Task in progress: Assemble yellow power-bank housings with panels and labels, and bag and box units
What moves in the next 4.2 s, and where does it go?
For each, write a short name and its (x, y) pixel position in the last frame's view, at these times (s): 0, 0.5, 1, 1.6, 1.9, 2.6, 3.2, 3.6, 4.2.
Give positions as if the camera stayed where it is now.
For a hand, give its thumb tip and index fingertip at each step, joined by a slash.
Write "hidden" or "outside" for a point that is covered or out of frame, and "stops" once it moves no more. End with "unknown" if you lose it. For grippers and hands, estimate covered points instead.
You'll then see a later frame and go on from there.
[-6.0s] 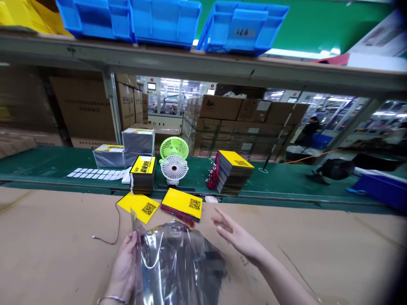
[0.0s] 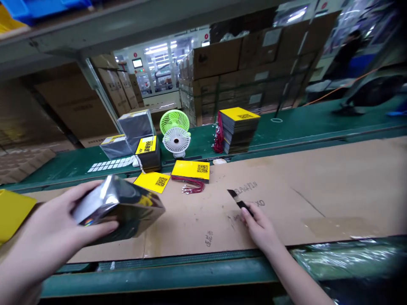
black utility knife: hidden (244, 205) (197, 221) (200, 222) (199, 218) (198, 217) (204, 213) (203, 208) (197, 207)

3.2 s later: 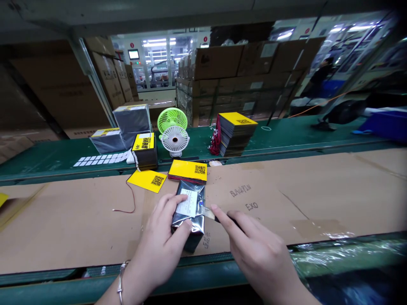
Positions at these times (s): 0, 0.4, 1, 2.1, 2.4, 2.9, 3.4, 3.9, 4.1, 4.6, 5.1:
black utility knife: (215, 217) (214, 212) (207, 210) (208, 208) (214, 207) (212, 204) (219, 196) (218, 202) (211, 199) (215, 220) (214, 215)
grey anti-static bag with white label: (189, 213) (189, 212) (190, 211) (192, 214) (192, 214) (191, 214) (190, 217) (181, 206) (181, 207) (184, 206) (185, 211)
stack of yellow QR-code panels with red wires: (189, 214) (189, 214) (190, 214) (192, 216) (192, 217) (191, 217) (190, 220) (181, 212) stops
left hand: (187, 217)/(189, 198) (189, 215)/(189, 199) (184, 211)/(194, 203) (187, 212)/(193, 205) (189, 211)/(194, 204) (191, 206)/(195, 202) (176, 193)/(178, 193) (171, 174)/(166, 173) (166, 179)/(163, 166) (186, 222)/(199, 204) (183, 231)/(188, 230)
right hand: (234, 227)/(213, 207) (230, 218)/(210, 202) (224, 212)/(205, 201) (225, 206)/(206, 198) (230, 206)/(213, 199) (226, 202)/(208, 196) (228, 196)/(214, 190) (219, 203)/(227, 220) (209, 200)/(217, 214) (216, 222)/(216, 230) (216, 216)/(217, 222)

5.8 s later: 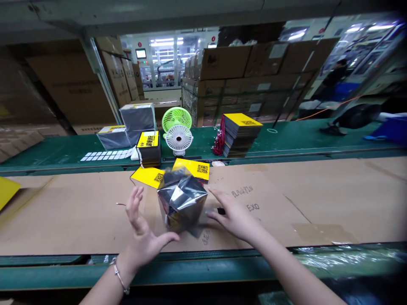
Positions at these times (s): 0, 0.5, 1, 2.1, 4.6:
grey anti-static bag with white label: (182, 202) (182, 207) (196, 220) (204, 210) (216, 218)
stack of yellow QR-code panels with red wires: (182, 206) (182, 213) (170, 215) (198, 214) (266, 104)
left hand: (172, 230)/(147, 199) (187, 228)/(169, 203) (159, 216)/(170, 213) (190, 217)/(187, 206) (209, 231)/(193, 209)
right hand: (210, 212)/(208, 189) (198, 208)/(191, 206) unknown

